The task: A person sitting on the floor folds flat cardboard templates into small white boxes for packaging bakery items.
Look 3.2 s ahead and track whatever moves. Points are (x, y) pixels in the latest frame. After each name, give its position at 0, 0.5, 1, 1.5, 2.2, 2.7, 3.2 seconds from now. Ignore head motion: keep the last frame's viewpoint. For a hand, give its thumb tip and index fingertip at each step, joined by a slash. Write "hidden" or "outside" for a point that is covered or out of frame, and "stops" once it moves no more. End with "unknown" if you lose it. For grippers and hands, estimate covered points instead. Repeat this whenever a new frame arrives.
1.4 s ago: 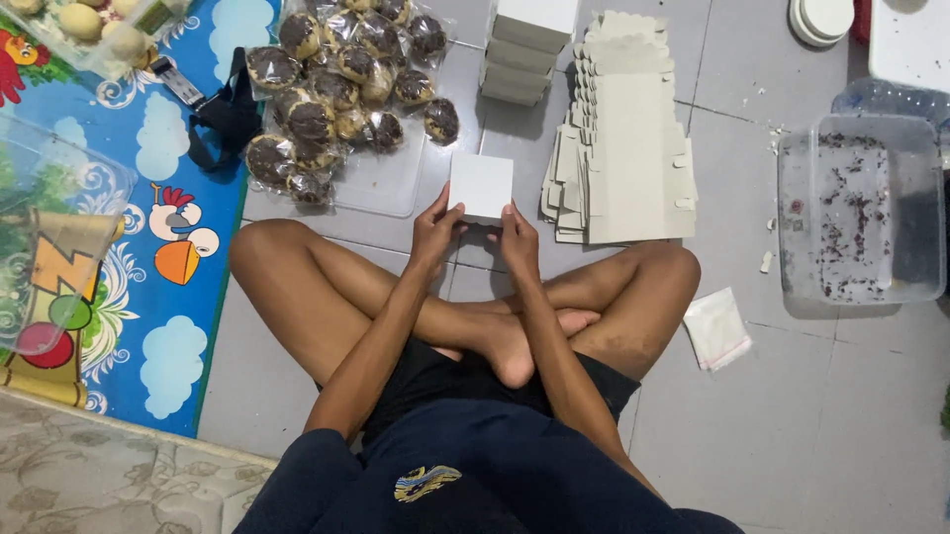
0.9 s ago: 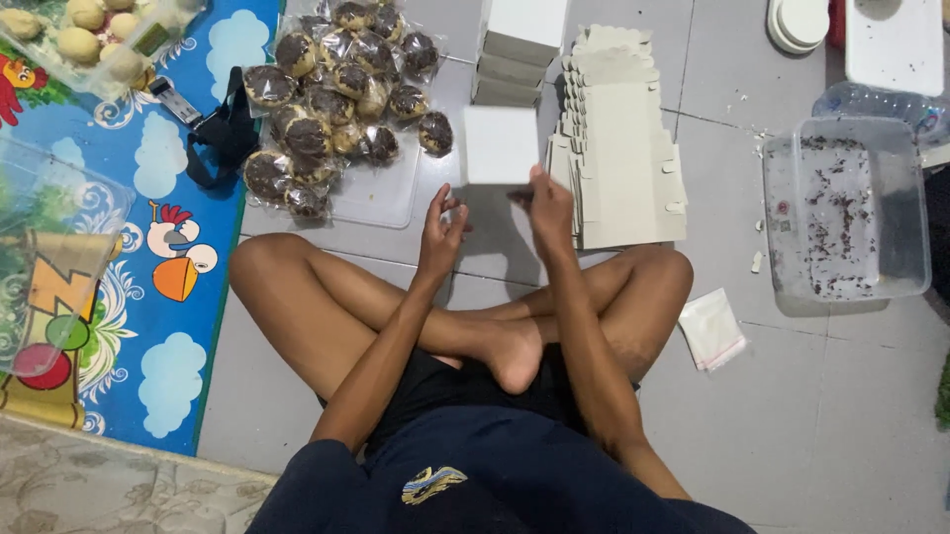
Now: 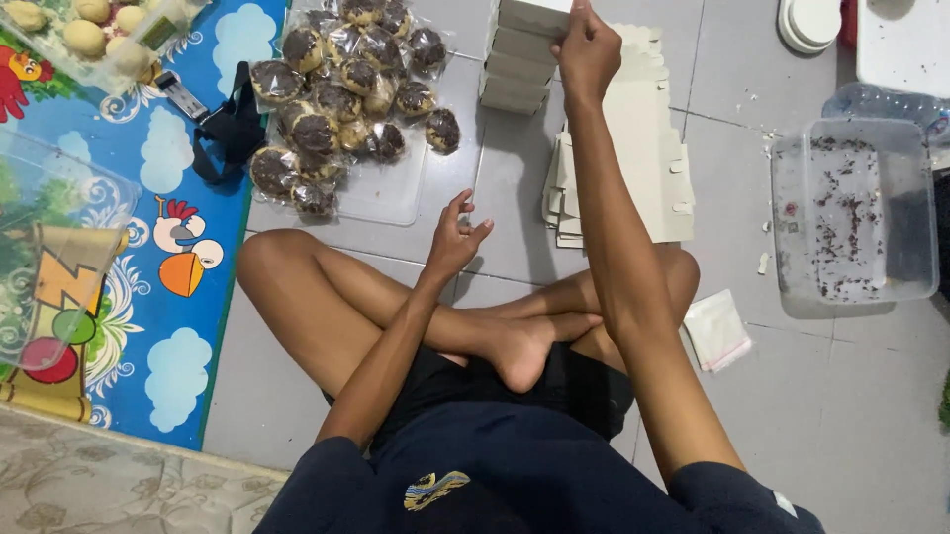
flat cardboard box template: (643, 163) (643, 163) (643, 163) (643, 163) (640, 162) (635, 180) (520, 202)
left hand: (488, 221)/(470, 191) (487, 224)/(475, 198) (486, 225)/(476, 206) (481, 226)/(472, 207) (480, 227)/(471, 206) (483, 218)/(477, 207) (471, 206)/(479, 215)
right hand: (582, 2)/(579, 45) (609, 25)/(584, 40) (621, 182)/(677, 169) (622, 182)/(682, 167) (670, 187)/(681, 187) (658, 208)/(657, 207) (528, 235)/(547, 216)

